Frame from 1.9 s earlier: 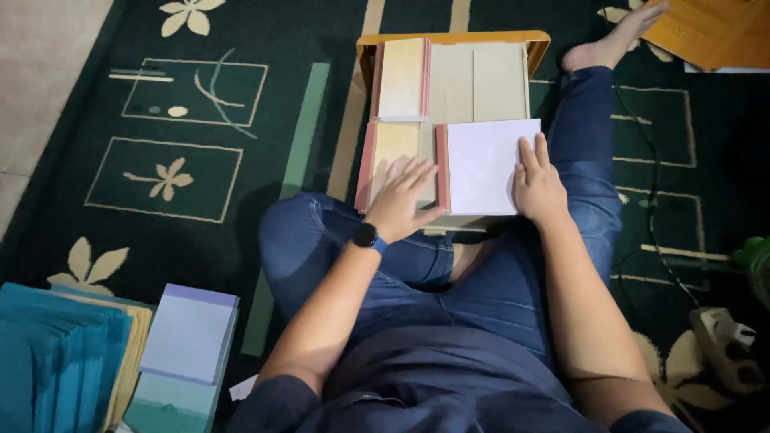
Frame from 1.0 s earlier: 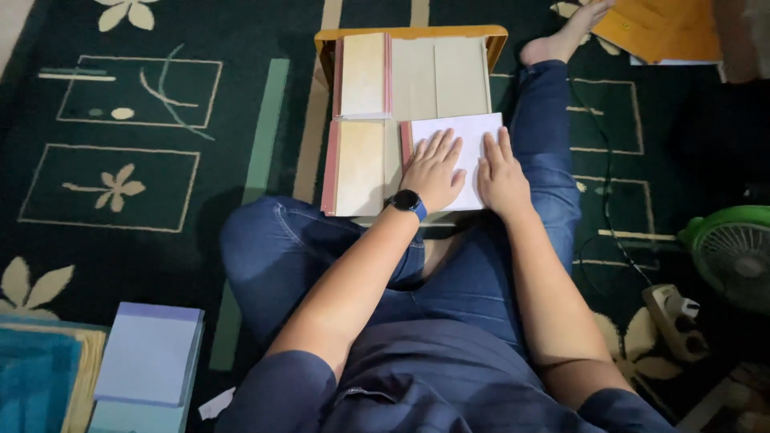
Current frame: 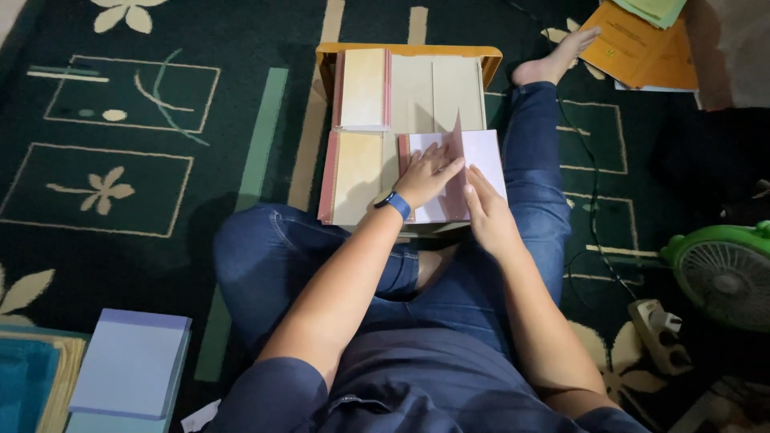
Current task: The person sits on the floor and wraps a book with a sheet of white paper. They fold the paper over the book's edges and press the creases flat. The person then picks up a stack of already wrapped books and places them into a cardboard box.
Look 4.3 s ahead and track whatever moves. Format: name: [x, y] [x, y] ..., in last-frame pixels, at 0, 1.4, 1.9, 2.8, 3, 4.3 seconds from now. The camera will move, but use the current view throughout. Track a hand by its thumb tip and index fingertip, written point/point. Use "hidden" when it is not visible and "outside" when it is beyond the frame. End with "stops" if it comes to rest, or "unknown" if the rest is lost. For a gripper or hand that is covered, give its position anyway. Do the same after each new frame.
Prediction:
paper booklet with red spine: [436, 176] [427, 177] [427, 177] [426, 173] [430, 173] [376, 170]
left hand: [467, 159]/[458, 166] [436, 174]/[433, 145] [432, 171]/[425, 143] [433, 169]/[436, 140] [450, 165]/[465, 144] [374, 211]/[391, 181]
right hand: [465, 184]/[459, 165] [455, 175]/[445, 146] [452, 160]/[442, 135] [456, 191]/[468, 163] [456, 191]/[470, 166] [452, 164]/[449, 147]

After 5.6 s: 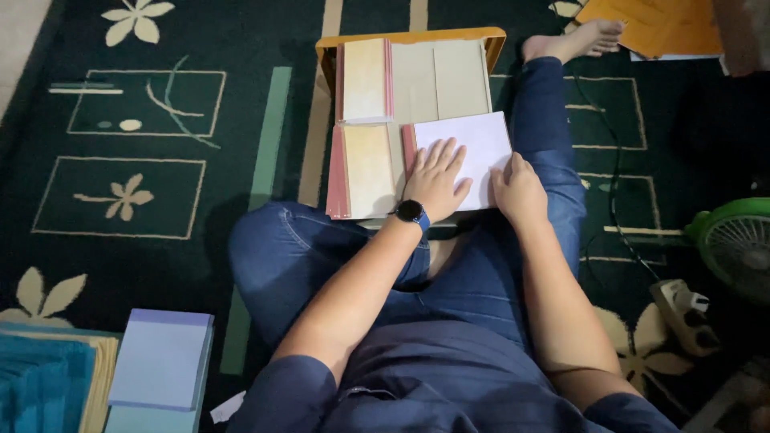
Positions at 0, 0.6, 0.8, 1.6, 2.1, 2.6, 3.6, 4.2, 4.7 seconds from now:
paper booklet with red spine: [457, 164] [436, 165] [438, 166] [434, 161] [433, 166] stops
left hand: [471, 180]/[464, 147] [457, 146]/[457, 155] [464, 146]/[459, 160] [436, 148]/[414, 115] [446, 172]/[442, 144] [446, 168]/[436, 141] [437, 167]/[429, 142] stops
right hand: [494, 172]/[514, 156] [475, 164]/[458, 153] [479, 166]/[474, 148] [466, 197]/[458, 186] [462, 182]/[459, 179] [453, 174]/[448, 150] [444, 157]/[448, 129] stops

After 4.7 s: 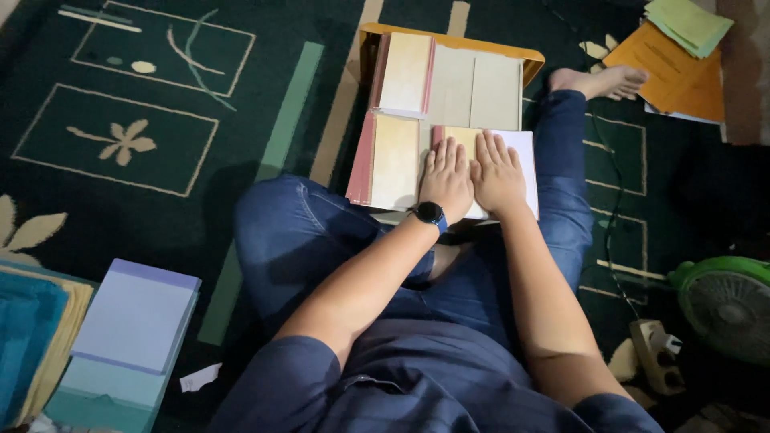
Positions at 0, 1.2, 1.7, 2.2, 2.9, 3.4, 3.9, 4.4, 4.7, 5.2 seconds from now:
paper booklet with red spine: [460, 172] [459, 171] [453, 193] [390, 161] stops
paper booklet with red spine: hidden hidden [498, 164] [498, 164] [493, 168] [493, 169] [482, 167] [480, 167] [483, 166] [469, 167]
left hand: [467, 175]/[461, 146] [494, 187]/[496, 158] [455, 228]/[482, 200] [399, 197]/[420, 174] [496, 186]/[496, 156] [501, 189]/[498, 157] [491, 176]/[498, 163] [497, 158]/[496, 158] [487, 160]/[471, 141] [467, 171]/[465, 126]
right hand: [472, 162]/[479, 137] [489, 198]/[518, 171] [503, 193]/[518, 172] [504, 193]/[521, 171] [501, 194]/[524, 173] [503, 197]/[539, 186] [497, 201]/[508, 170] [493, 203]/[505, 172] [509, 201]/[507, 175] [491, 200]/[486, 190]

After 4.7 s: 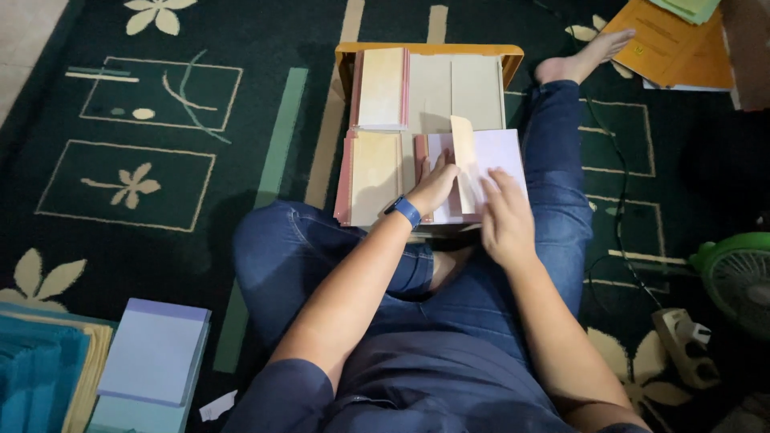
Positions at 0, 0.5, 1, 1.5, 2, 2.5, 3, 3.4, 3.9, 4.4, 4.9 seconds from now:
paper booklet with red spine: [455, 174] [445, 176] [443, 181] [441, 180] [441, 182] [441, 181] [442, 178] [440, 180] [444, 178] [446, 186] [380, 173]
left hand: [464, 166]/[450, 147] [448, 178]/[439, 135] [450, 179]/[456, 158] [449, 174]/[441, 148] [448, 174]/[441, 148] [447, 174]/[440, 148] [448, 175]/[441, 147] [448, 177]/[443, 148] [470, 164]/[473, 135] [478, 244]/[475, 196] [390, 197]/[399, 179]
right hand: [489, 205]/[482, 180] [476, 205]/[470, 195] [473, 193]/[463, 167] [469, 181]/[459, 152] [453, 172]/[458, 146] [452, 170]/[458, 144] [455, 175]/[463, 148] [468, 168]/[481, 144] [478, 180]/[492, 157] [486, 188]/[489, 159] [483, 184]/[490, 157]

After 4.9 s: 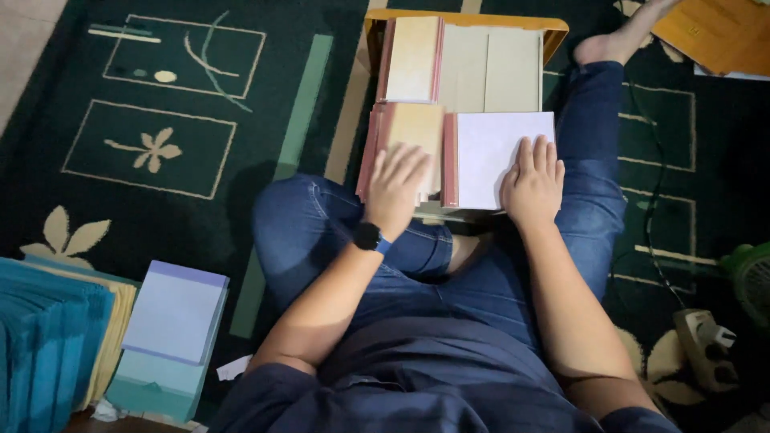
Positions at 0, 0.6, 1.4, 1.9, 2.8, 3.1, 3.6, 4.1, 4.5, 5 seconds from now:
paper booklet with red spine: [498, 160] [498, 160] [497, 164] [495, 162] [471, 161] [473, 161] stops
left hand: [419, 175]/[430, 157] [480, 177]/[484, 161] [509, 178]/[505, 143] [507, 178]/[500, 148] [483, 153]/[474, 106] [477, 137]/[480, 140] [487, 137]/[482, 144] [483, 136]/[480, 145] [490, 135]/[484, 143] [466, 150]/[467, 148]
right hand: [516, 168]/[526, 140] [514, 167]/[526, 140] [517, 175]/[552, 162] [524, 178]/[562, 149] [492, 192]/[493, 168] [491, 196]/[494, 170] [492, 196]/[494, 169] [470, 177]/[499, 153] [478, 172]/[507, 154] [561, 179]/[589, 135]

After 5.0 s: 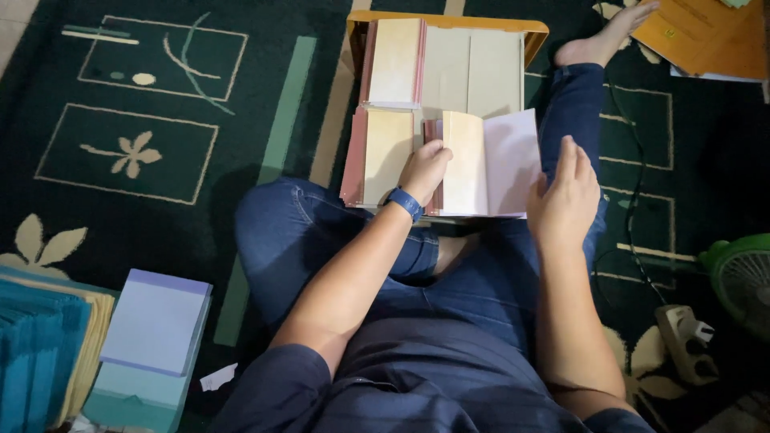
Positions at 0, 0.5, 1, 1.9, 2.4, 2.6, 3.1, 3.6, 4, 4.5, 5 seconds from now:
paper booklet with red spine: [385, 158] [385, 158] [385, 158] [385, 158] [385, 158] [385, 158] [385, 158] [385, 158] [385, 158] [385, 158] [327, 136]
paper booklet with red spine: [463, 165] [453, 167] [454, 169] [454, 168] [453, 168] [452, 168] [453, 170] [440, 183] [410, 172] [389, 144] [355, 150]
left hand: [450, 154]/[451, 151] [466, 158]/[474, 123] [470, 168]/[468, 139] [469, 166]/[467, 137] [465, 166]/[465, 134] [465, 167]/[464, 134] [468, 172]/[464, 141] [441, 213]/[455, 188] [412, 200]/[424, 174] [382, 196]/[365, 152] [323, 138]/[311, 146]
right hand: [544, 183]/[570, 139] [470, 195]/[471, 174] [481, 162]/[475, 135] [476, 173]/[472, 142] [480, 184]/[478, 155] [469, 167]/[474, 137] [487, 181]/[479, 151] [491, 178]/[494, 138] [471, 165]/[468, 134] [403, 142]/[406, 126] [372, 149]/[357, 132]

